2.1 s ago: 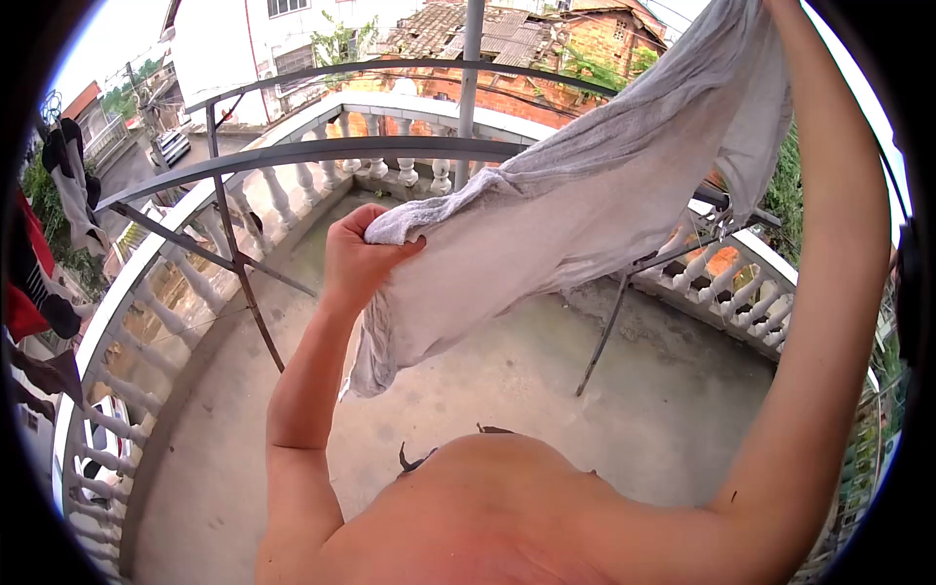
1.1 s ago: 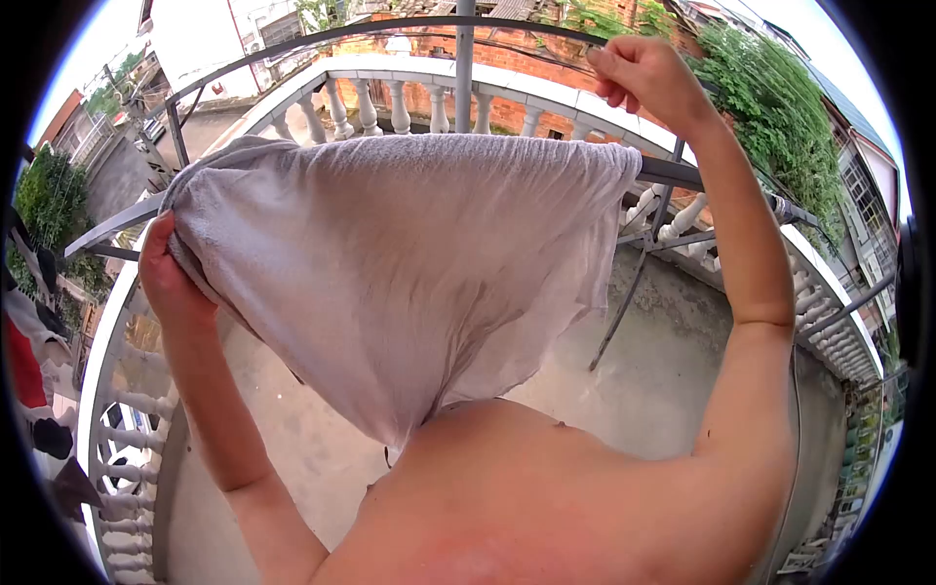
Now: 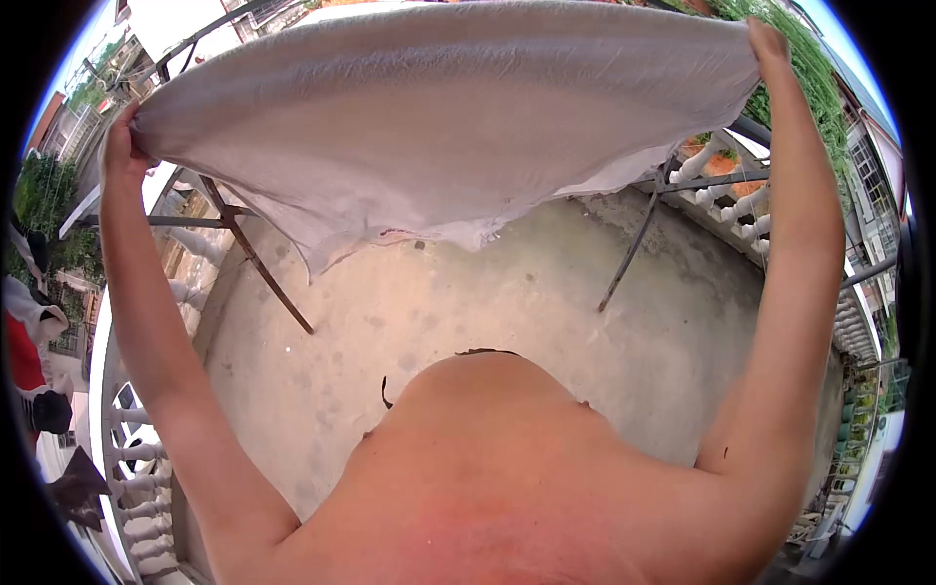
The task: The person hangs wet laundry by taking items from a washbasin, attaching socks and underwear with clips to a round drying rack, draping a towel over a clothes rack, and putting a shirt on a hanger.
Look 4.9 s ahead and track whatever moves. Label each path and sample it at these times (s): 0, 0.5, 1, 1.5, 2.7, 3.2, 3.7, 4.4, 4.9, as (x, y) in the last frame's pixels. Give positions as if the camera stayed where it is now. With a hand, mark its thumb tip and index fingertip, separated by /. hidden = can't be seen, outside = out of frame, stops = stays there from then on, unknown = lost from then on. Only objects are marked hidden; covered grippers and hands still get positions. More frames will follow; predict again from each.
light grey towel: (439, 124) (445, 168) (451, 175) (467, 170) (448, 166) (455, 178) (443, 202) (442, 181) (442, 181)
left hand: (136, 103)/(148, 103) (165, 128)/(167, 135) (155, 133)/(169, 137) (144, 107)/(154, 107) (249, 213)/(247, 204) (333, 265)/(329, 266) (301, 280)/(296, 284) (367, 464)/(364, 468) outside
right hand: (729, 22)/(739, 30) (721, 105)/(717, 111) (683, 172)/(679, 163) (748, 74)/(734, 84) (723, 143)/(717, 151) (610, 267)/(610, 269) (645, 263)/(648, 268) (580, 282)/(582, 282) (463, 369)/(464, 365)

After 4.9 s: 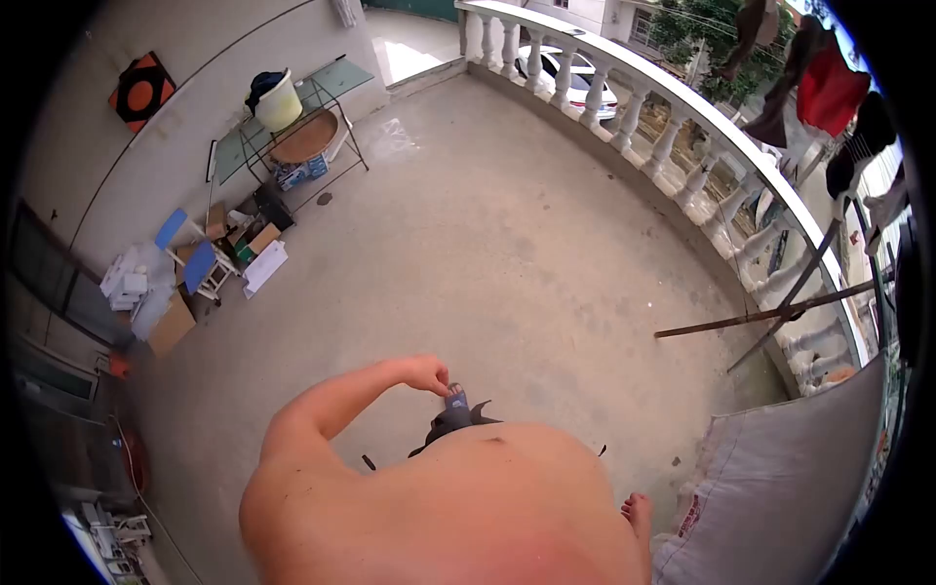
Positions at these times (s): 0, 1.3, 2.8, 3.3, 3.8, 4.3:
navy blue shirt: (265, 85) (265, 85) (254, 59) (182, 67) (134, 195) (120, 264)
left hand: (442, 395)/(441, 388) (277, 292)/(280, 303) (254, 177)/(258, 184) (217, 203)/(217, 211) (141, 196)/(129, 218) (95, 269)/(93, 282)
right hand: (631, 496)/(631, 496) (392, 117)/(395, 119) (242, 47)/(244, 44) (175, 46)/(174, 54) (127, 166)/(127, 179) (109, 235)/(116, 249)

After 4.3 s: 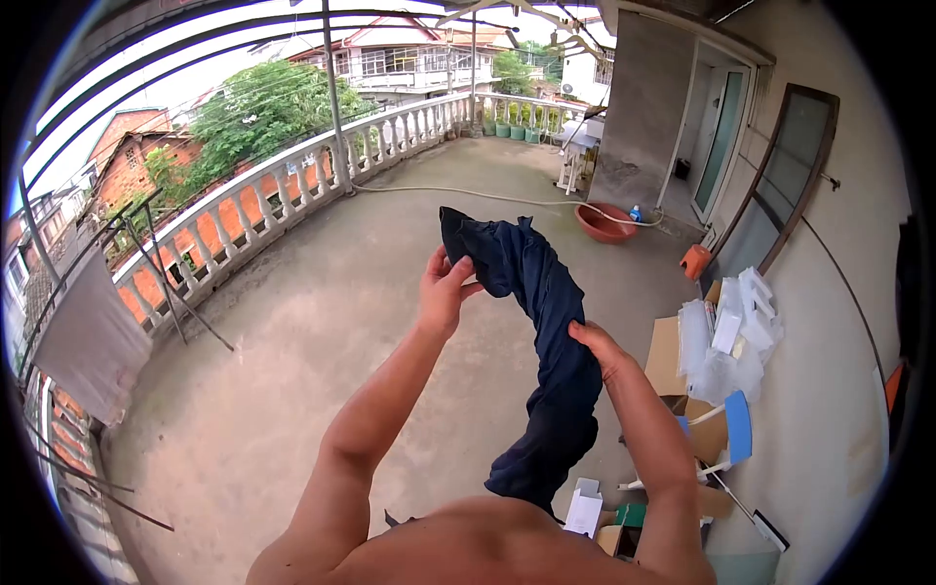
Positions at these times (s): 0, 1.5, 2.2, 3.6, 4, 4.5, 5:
navy blue shirt: (556, 329) (443, 244) (448, 240) (523, 235) (503, 231) (480, 221) (441, 196)
left hand: (465, 263)/(463, 251) (412, 216)/(425, 217) (418, 190)/(423, 194) (516, 211)/(511, 199) (489, 178)/(479, 182) (452, 165)/(448, 172) (419, 150)/(418, 159)
right hand: (570, 320)/(550, 332) (468, 218)/(461, 222) (496, 194)/(485, 198) (532, 136)/(527, 140) (558, 147)/(556, 151) (520, 145)/(524, 149) (466, 125)/(467, 131)

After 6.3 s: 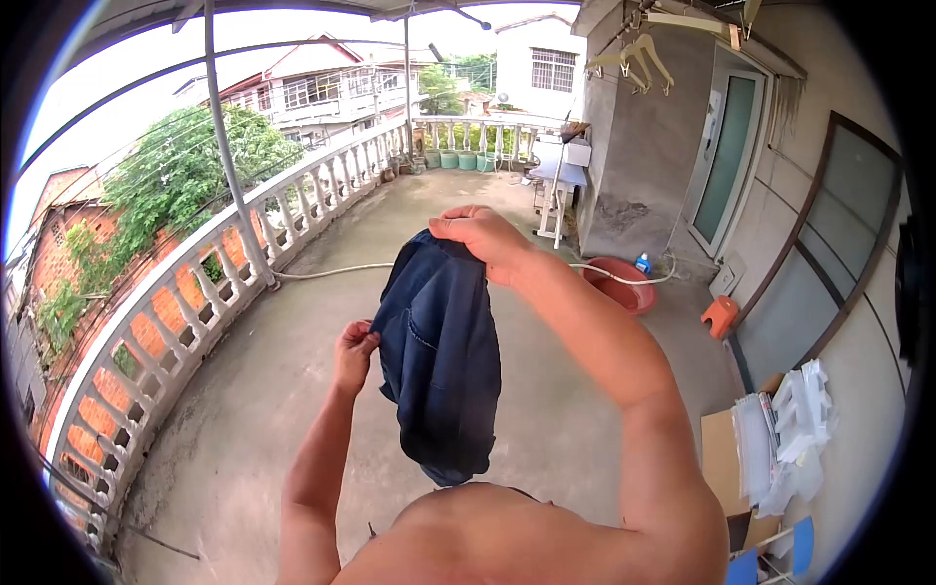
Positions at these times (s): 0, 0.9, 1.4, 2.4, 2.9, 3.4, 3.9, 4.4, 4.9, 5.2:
navy blue shirt: (442, 351) (364, 272) (345, 213) (339, 210) (374, 218) (390, 216) (402, 212) (433, 228) (418, 230) (402, 221)
light blue wire hanger: (434, 61) (434, 61) (409, 20) (404, 144) (417, 173) (389, 154) (386, 153) (409, 139) (412, 147) (403, 146)
left hand: (377, 333)/(374, 331) (338, 176)/(328, 174) (334, 145)/(326, 143) (341, 141)/(335, 139) (373, 144)/(368, 142) (389, 157)/(380, 157) (390, 154)/(382, 158) (417, 147)/(410, 156) (386, 187)/(385, 174) (361, 184)/(362, 181)
right hand: (432, 220)/(432, 229) (416, 182)/(420, 192) (438, 29)/(446, 21) (416, 125)/(417, 138) (436, 191)/(440, 198) (422, 175)/(418, 180) (416, 148)/(415, 156) (428, 149)/(429, 151) (433, 154)/(432, 152) (423, 146)/(420, 146)

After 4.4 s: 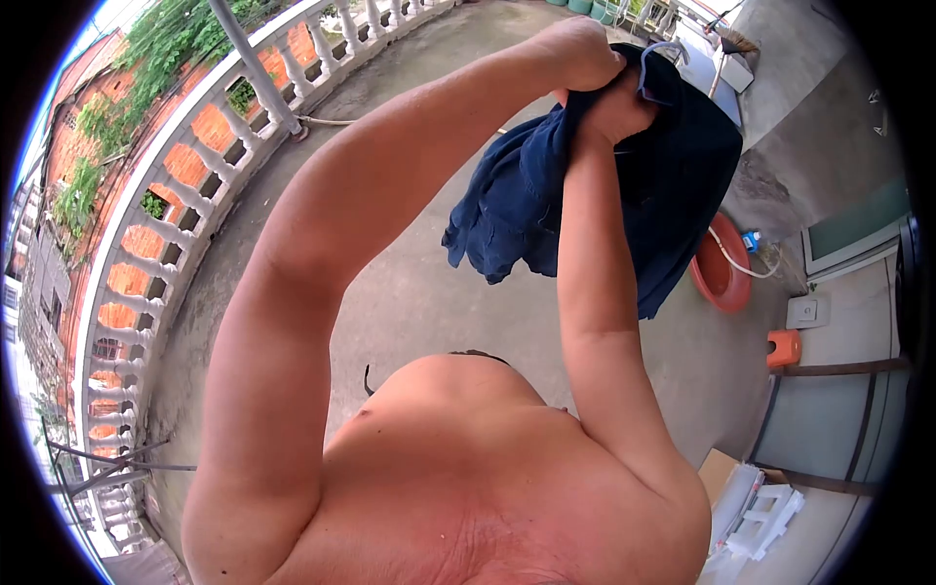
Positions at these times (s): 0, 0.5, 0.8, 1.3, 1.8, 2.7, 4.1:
navy blue shirt: (563, 197) (534, 194) (507, 167) (501, 154) (582, 113) outside (687, 52)
light blue wire hanger: (651, 80) (639, 96) (597, 71) (583, 48) (699, 10) hidden hidden
left hand: (619, 63)/(585, 72) (492, 134)/(496, 88) (422, 106)/(424, 95) (500, 26)/(501, 22) outside unknown
right hand: (637, 68)/(630, 69) (641, 85)/(643, 81) (621, 52)/(616, 48) (599, 15)/(591, 14) (665, 2)/(651, 1) unknown

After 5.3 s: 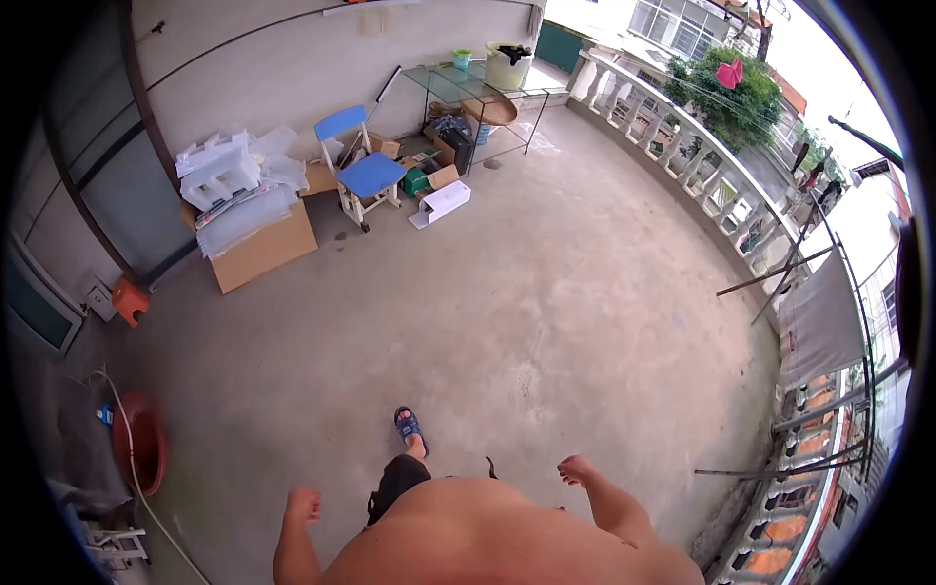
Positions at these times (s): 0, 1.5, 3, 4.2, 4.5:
left hand: (319, 496)/(319, 498) (455, 132)/(453, 135) (494, 44)/(488, 43) (500, 36)/(503, 34) (499, 38)/(502, 35)
right hand: (560, 466)/(560, 467) (569, 119)/(570, 123) (525, 27)/(521, 27) (511, 39)/(511, 40) (500, 48)/(497, 47)

